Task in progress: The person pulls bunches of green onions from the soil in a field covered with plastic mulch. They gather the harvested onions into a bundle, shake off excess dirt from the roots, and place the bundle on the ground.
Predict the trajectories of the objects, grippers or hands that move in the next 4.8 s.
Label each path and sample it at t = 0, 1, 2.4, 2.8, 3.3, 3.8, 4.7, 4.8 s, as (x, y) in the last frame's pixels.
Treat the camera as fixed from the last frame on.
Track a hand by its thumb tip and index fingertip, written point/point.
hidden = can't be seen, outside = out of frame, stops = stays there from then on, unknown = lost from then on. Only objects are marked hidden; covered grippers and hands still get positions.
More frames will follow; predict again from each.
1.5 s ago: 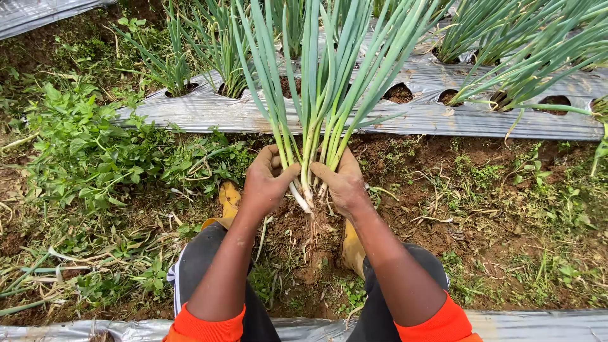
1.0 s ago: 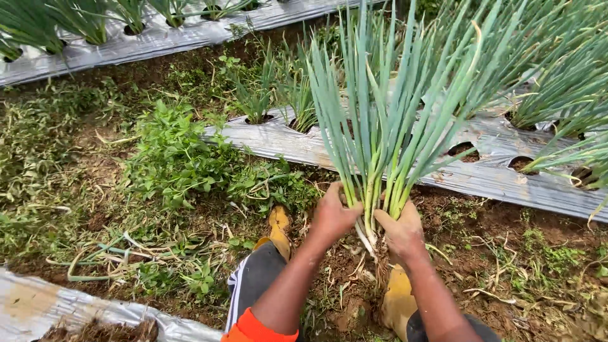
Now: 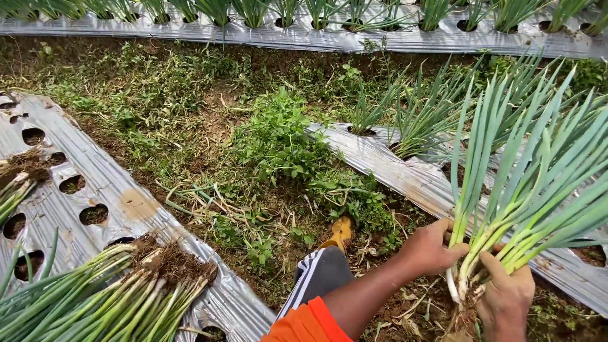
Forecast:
bunch of green onions: (503, 204) (509, 213) (518, 219) (529, 224) (527, 223) (555, 244) (496, 207) (492, 207)
left hand: (467, 248)/(459, 237) (460, 240)/(450, 236) (475, 259)/(461, 244) (469, 262)/(473, 255) (466, 258)/(466, 261) (453, 270)/(454, 273) (465, 250)/(459, 238) (464, 250)/(455, 241)
right hand: (485, 251)/(496, 249) (476, 253)/(492, 251) (506, 254)/(512, 257) (511, 254)/(517, 254) (506, 253)/(519, 264) (557, 264)/(564, 281) (477, 253)/(484, 243) (474, 253)/(481, 244)

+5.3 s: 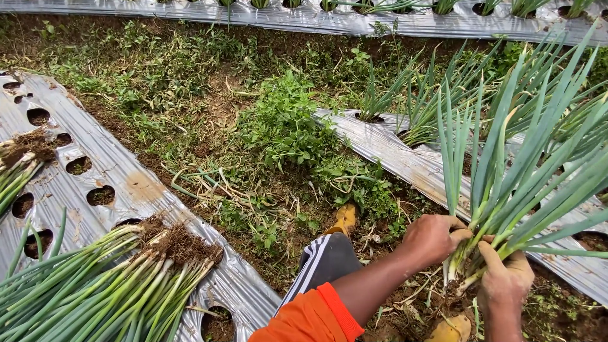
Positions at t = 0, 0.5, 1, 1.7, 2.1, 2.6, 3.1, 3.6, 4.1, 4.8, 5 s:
bunch of green onions: (503, 199) (508, 201) (512, 199) (522, 197) (525, 200) (519, 204) (512, 201) (495, 190) (478, 180) (462, 180) (457, 181)
left hand: (471, 233)/(463, 228) (472, 240)/(465, 227) (470, 238)/(460, 233) (473, 232)/(467, 228) (480, 239)/(468, 236) (464, 215)/(415, 184) (480, 233)/(467, 233) (470, 225)/(452, 215) (453, 214)/(442, 207) (432, 204)/(420, 194) (422, 196)/(416, 186)
right hand: (482, 244)/(491, 235) (487, 242)/(495, 235) (485, 243)/(496, 233) (491, 245)/(500, 235) (498, 246)/(508, 236) (504, 249)/(511, 236) (495, 248)/(503, 245) (458, 241)/(475, 246) (441, 243)/(486, 234) (449, 249)/(493, 231) (448, 245)/(488, 228)

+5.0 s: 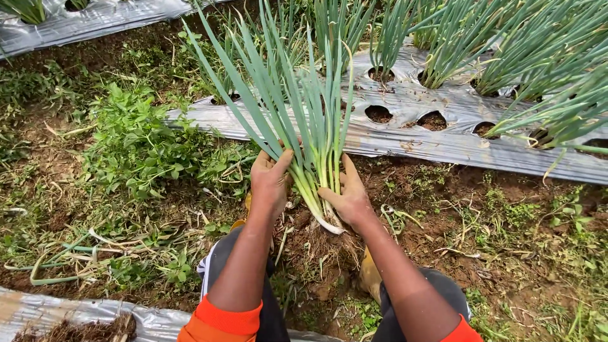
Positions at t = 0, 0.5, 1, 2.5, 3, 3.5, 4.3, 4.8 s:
bunch of green onions: (306, 128) (307, 126) (325, 131) (340, 121) (393, 117) (353, 131) (436, 125) (456, 136)
thin dry onion leaf: hidden hidden hidden hidden hidden hidden (313, 158) (276, 158)
left hand: (285, 157)/(279, 150) (304, 156)/(295, 141) (332, 178)/(329, 166) (349, 198)/(347, 173) (320, 174)/(310, 167) (325, 169)/(318, 162) (321, 171)/(316, 173) (287, 159)/(254, 145)
right hand: (324, 188)/(348, 155) (319, 196)/(347, 153) (342, 181)/(362, 155) (343, 173)/(352, 148) (365, 174)/(367, 147) (336, 182)/(343, 167) (385, 162)/(389, 159) (416, 164)/(410, 149)

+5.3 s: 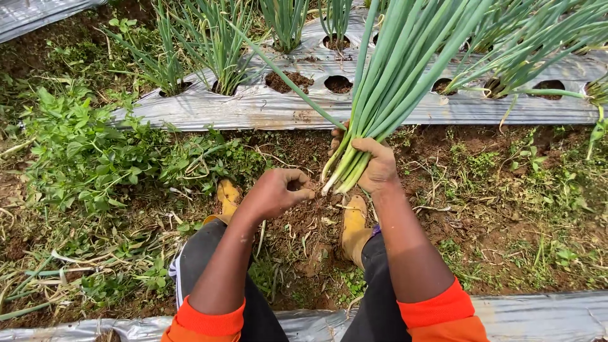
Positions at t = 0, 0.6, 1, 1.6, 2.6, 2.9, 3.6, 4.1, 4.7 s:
bunch of green onions: (385, 95) (374, 92) (278, 123) (270, 106) (283, 130) (282, 128) (278, 131) (281, 130) (284, 129)
left hand: (314, 198)/(308, 196) (301, 166)/(286, 137) (316, 187)/(293, 149) (288, 166)/(274, 133) (281, 180)/(284, 161) (275, 178)/(276, 164) (267, 179)/(271, 164) (276, 180)/(278, 165) (283, 180)/(283, 161)
right hand: (351, 147)/(345, 126) (334, 169)/(333, 145) (299, 195)/(298, 173) (296, 185)/(311, 143) (343, 143)/(330, 127) (327, 139)/(319, 135) (333, 142)/(327, 135) (334, 145)/(332, 145) (341, 138)/(342, 134)

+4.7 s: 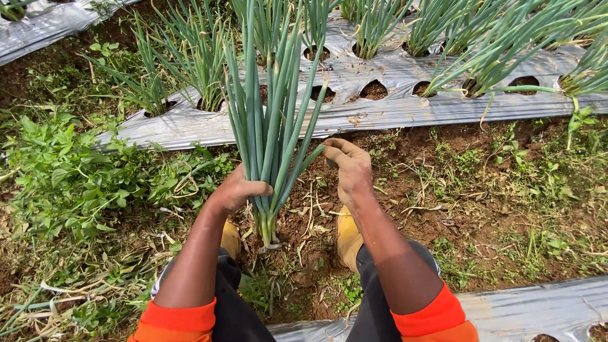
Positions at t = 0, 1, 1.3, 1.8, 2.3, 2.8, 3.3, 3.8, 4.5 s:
bunch of green onions: (268, 143) (285, 151) (268, 157) (268, 143) (269, 140) (247, 128) (240, 128) (235, 129) (240, 126)
long wilted onion leaf: hidden hidden hidden hidden hidden (334, 153) (307, 160) (238, 124) (259, 113)
left hand: (270, 193)/(269, 174) (285, 208)/(279, 185) (270, 208)/(266, 195) (277, 191)/(273, 179) (278, 188)/(273, 179) (264, 180)/(258, 166) (253, 177)/(251, 162) (249, 168)/(258, 156) (257, 166)/(253, 152)
right hand: (324, 147)/(325, 143) (347, 132)/(350, 127) (349, 149)/(347, 131) (306, 160)/(310, 132) (297, 167)/(297, 156) (313, 163)/(312, 153) (296, 174)/(298, 161) (275, 185)/(277, 169) (277, 183)/(274, 174)

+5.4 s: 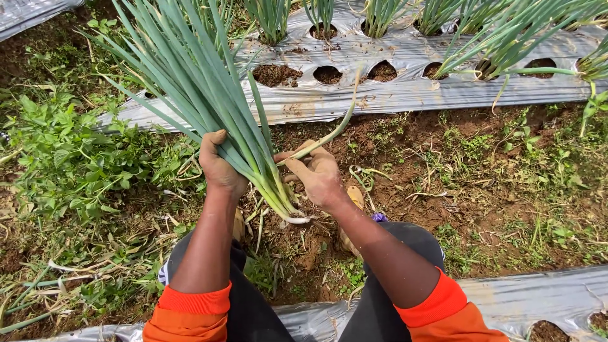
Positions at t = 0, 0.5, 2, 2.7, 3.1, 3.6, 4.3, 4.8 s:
bunch of green onions: (217, 105) (230, 105) (253, 106) (191, 102) (128, 125) (137, 110) (266, 109) (280, 115)
long wilted onion leaf: (328, 138) (295, 145) (308, 138) (342, 145) (379, 126) (334, 146) hidden hidden
left hand: (226, 128)/(236, 124) (242, 134)/(252, 130) (289, 149)/(264, 134) (245, 123)/(223, 127) (174, 126)/(161, 136) (186, 129)/(190, 122) (280, 151)/(265, 140) (296, 144)/(278, 139)
right hand: (287, 162)/(288, 158) (285, 166)/(291, 158) (287, 155)/(293, 153) (294, 156)/(305, 153) (357, 134)/(363, 131) (364, 126)/(375, 109) (280, 184)/(297, 146) (269, 174)/(285, 146)

